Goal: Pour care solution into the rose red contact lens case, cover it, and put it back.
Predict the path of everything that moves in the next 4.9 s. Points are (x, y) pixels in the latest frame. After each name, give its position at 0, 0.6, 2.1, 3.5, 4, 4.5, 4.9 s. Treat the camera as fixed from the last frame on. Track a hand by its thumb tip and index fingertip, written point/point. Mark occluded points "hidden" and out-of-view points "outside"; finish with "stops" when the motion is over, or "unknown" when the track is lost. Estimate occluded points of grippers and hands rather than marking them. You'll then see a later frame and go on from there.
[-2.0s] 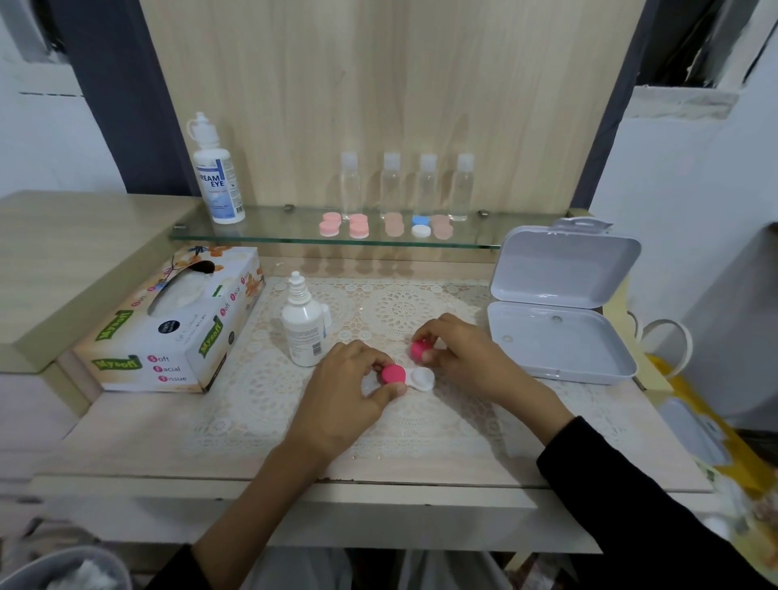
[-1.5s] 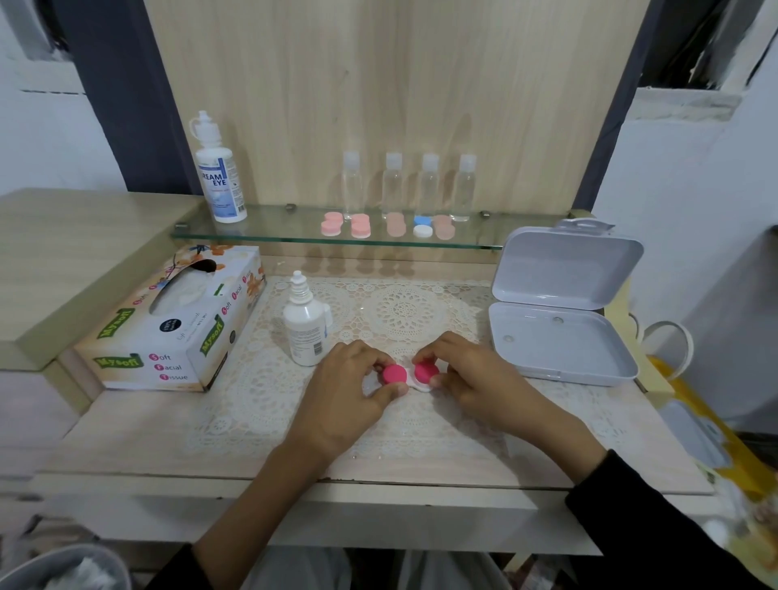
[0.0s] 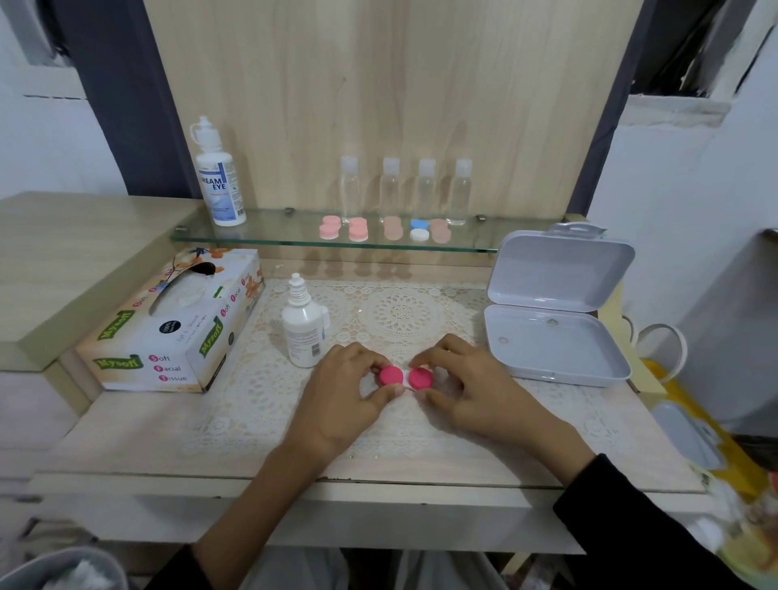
rose red contact lens case: (405, 378) (406, 378) (405, 380) (422, 303) (469, 205) (462, 224) (458, 224)
rose red lens case cap: (419, 378) (421, 377) (421, 378) (428, 310) (472, 210) hidden hidden
left hand: (406, 385)/(393, 367) (406, 383)/(393, 367) (407, 385)/(392, 366) (397, 372)/(383, 333) stops
right hand: (413, 389)/(407, 364) (410, 388)/(414, 372) (409, 389)/(412, 372) (422, 314)/(429, 308) (473, 211)/(488, 222) (465, 229)/(481, 228) (459, 224)/(481, 226)

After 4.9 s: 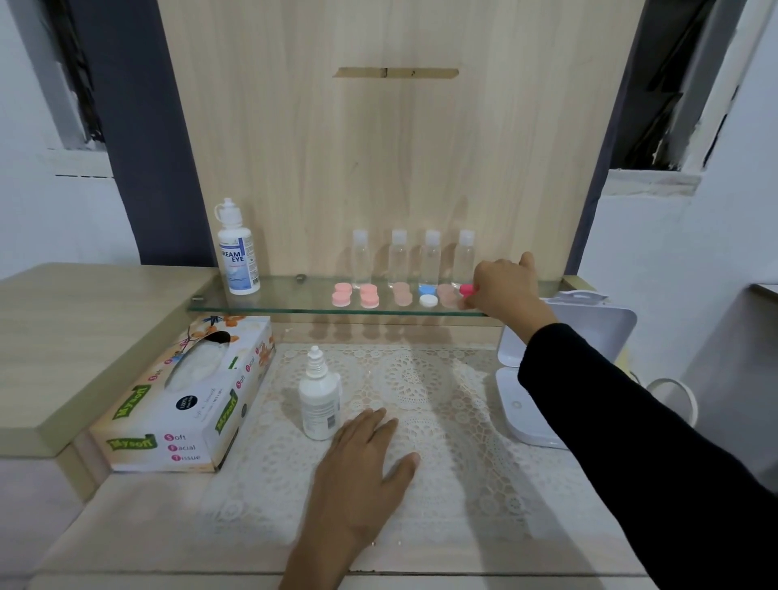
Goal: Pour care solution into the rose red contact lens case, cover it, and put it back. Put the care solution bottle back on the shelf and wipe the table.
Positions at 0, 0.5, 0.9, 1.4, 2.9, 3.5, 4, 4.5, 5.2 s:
white bottle cap: hidden hidden hidden (347, 375) (327, 355) (329, 355) (330, 355) (330, 360) (315, 355)
left hand: (415, 443)/(398, 398) (414, 440)/(402, 400) (324, 408)/(335, 407) (342, 406)/(303, 371) (345, 409)/(315, 372) (347, 408)/(318, 373) (348, 408)/(320, 371) (351, 413)/(319, 378) (339, 405)/(311, 374)
right hand: (465, 290)/(488, 293) (409, 297)/(418, 289) (353, 384)/(337, 353) (348, 379)/(336, 365) (306, 372)/(323, 349) (324, 367)/(317, 348) (322, 371)/(328, 356) (417, 431)/(415, 402) (421, 435)/(422, 400)

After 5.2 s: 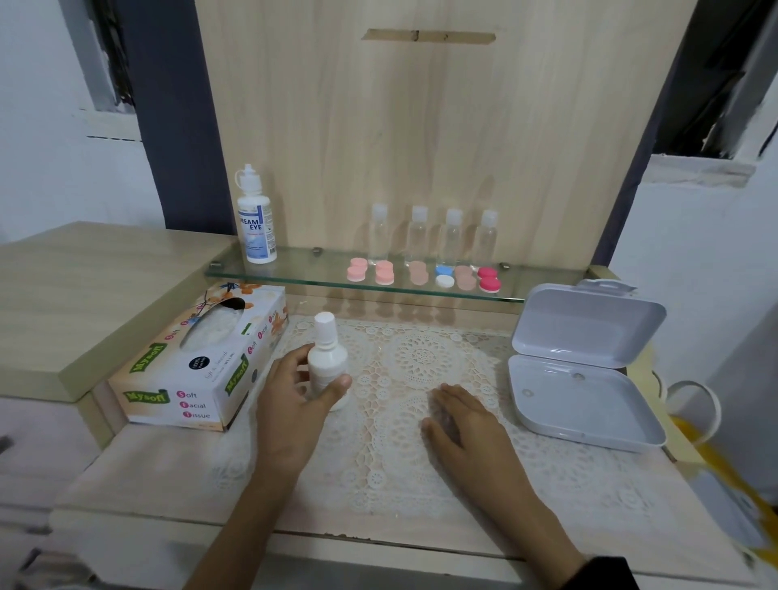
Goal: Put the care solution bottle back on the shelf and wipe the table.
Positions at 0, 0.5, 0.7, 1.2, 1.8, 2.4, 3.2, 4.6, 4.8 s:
small white care solution bottle: (328, 367) (314, 262) (318, 239) (322, 234) stops
white bottle cap: (326, 326) (310, 216) (315, 195) stops
white tissue: (210, 330) (210, 330) (210, 330) (210, 330) (210, 330) hidden hidden (213, 312) (205, 298)
left hand: (347, 378)/(321, 345) (330, 268)/(302, 244) (334, 244)/(307, 226) (336, 237)/(310, 227) (339, 237)/(309, 224) (335, 237)/(302, 220) (230, 315)/(232, 320) (207, 280)/(215, 278) (185, 245)/(199, 247)
right hand: (427, 414)/(431, 380) (425, 415)/(430, 381) (424, 414)/(430, 380) (425, 411)/(430, 375) (425, 412)/(429, 377) (426, 412)/(430, 377) (428, 415)/(429, 395) (428, 419)/(429, 404) (427, 416)/(426, 396)

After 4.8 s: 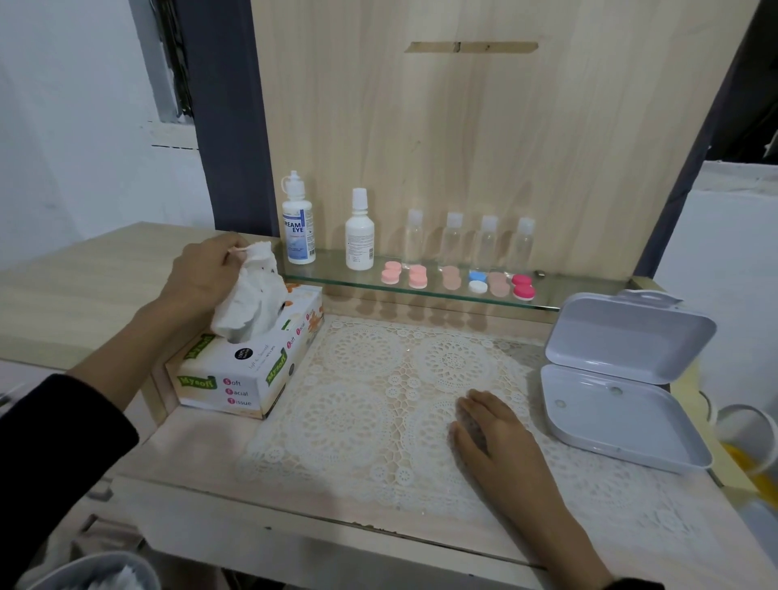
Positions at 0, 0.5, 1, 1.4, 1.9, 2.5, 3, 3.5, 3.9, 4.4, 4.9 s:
white tissue: (250, 294) (259, 285) (360, 342) (397, 388) (397, 388) (418, 401) (388, 406) (399, 403) (408, 425) (423, 499) (439, 514)
left hand: (236, 245)/(247, 247) (245, 211)/(256, 218) (369, 286)/(379, 295) (397, 367)/(404, 353) (394, 397)/(406, 372) (401, 407)/(414, 373) (350, 422)/(356, 368) (351, 428)/(345, 382) (349, 429)/(344, 398) stops
right hand: (456, 419)/(455, 400) (455, 420)/(455, 392) (454, 420)/(455, 391) (456, 423)/(456, 394) (456, 421)/(457, 391) (434, 425)/(434, 377) (417, 434)/(410, 385) (382, 419)/(368, 391) (380, 451)/(372, 406) (378, 536)/(385, 483) (418, 533)/(406, 497)

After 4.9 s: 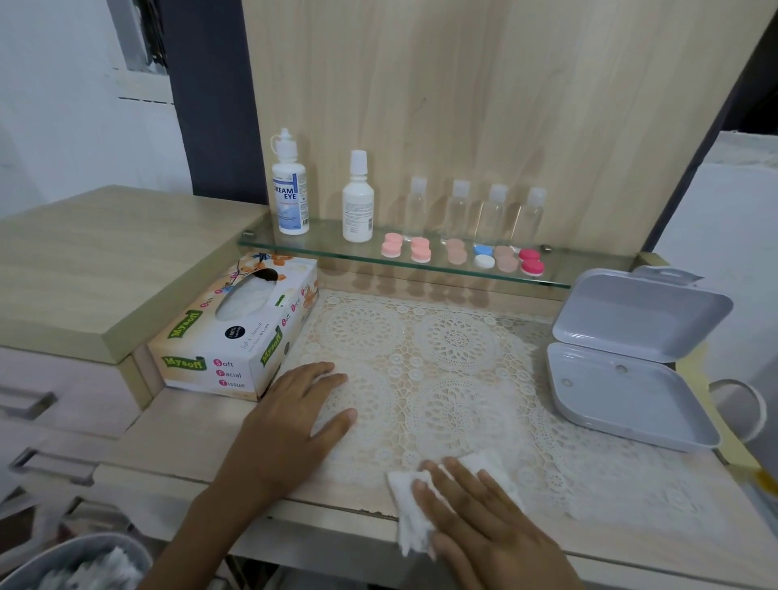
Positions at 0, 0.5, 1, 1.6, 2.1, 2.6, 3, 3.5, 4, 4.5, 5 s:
white tissue: (450, 499) (452, 372) (442, 431) (426, 432) (468, 361) (469, 407) (523, 447) (439, 447) (426, 395) (421, 440) (535, 460)
right hand: (429, 520)/(413, 481) (414, 382)/(428, 350) (407, 473)/(414, 402) (385, 483)/(399, 404) (434, 377)/(449, 341) (428, 444)/(441, 378) (502, 489)/(485, 414) (382, 502)/(407, 430) (391, 426)/(404, 370) (376, 494)/(385, 405) (517, 510)/(493, 422)

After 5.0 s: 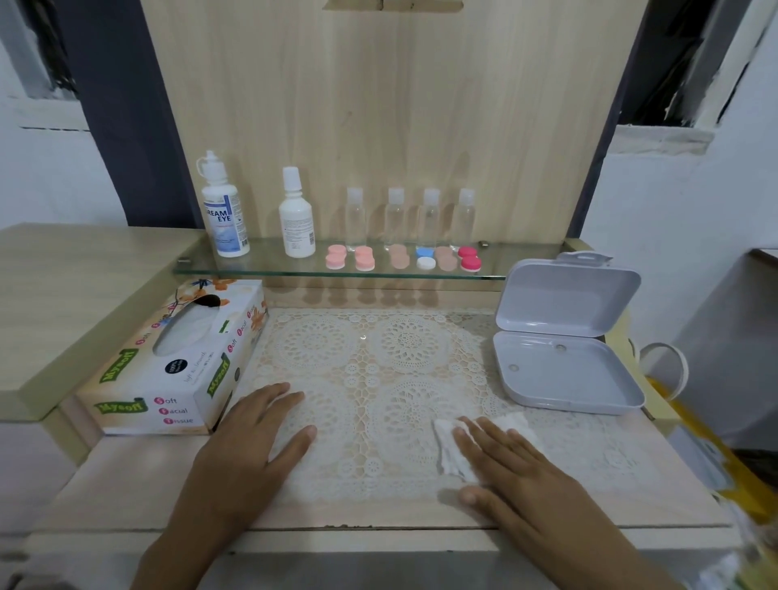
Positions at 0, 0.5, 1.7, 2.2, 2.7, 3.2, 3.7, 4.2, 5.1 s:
white tissue: (485, 445) (405, 474) (437, 372) (440, 421) (400, 481) (324, 486) (164, 576) outside outside
left hand: (308, 433)/(303, 393) (309, 434)/(306, 392) (307, 433)/(305, 391) (308, 434)/(305, 392) (308, 434)/(305, 396) (285, 426)/(293, 414) (87, 558)/(118, 529) outside outside
right hand: (470, 496)/(447, 416) (363, 530)/(378, 481) (399, 386)/(413, 348) (407, 461)/(408, 389) (381, 487)/(358, 485) (344, 496)/(315, 465) (193, 578)/(153, 564) outside outside

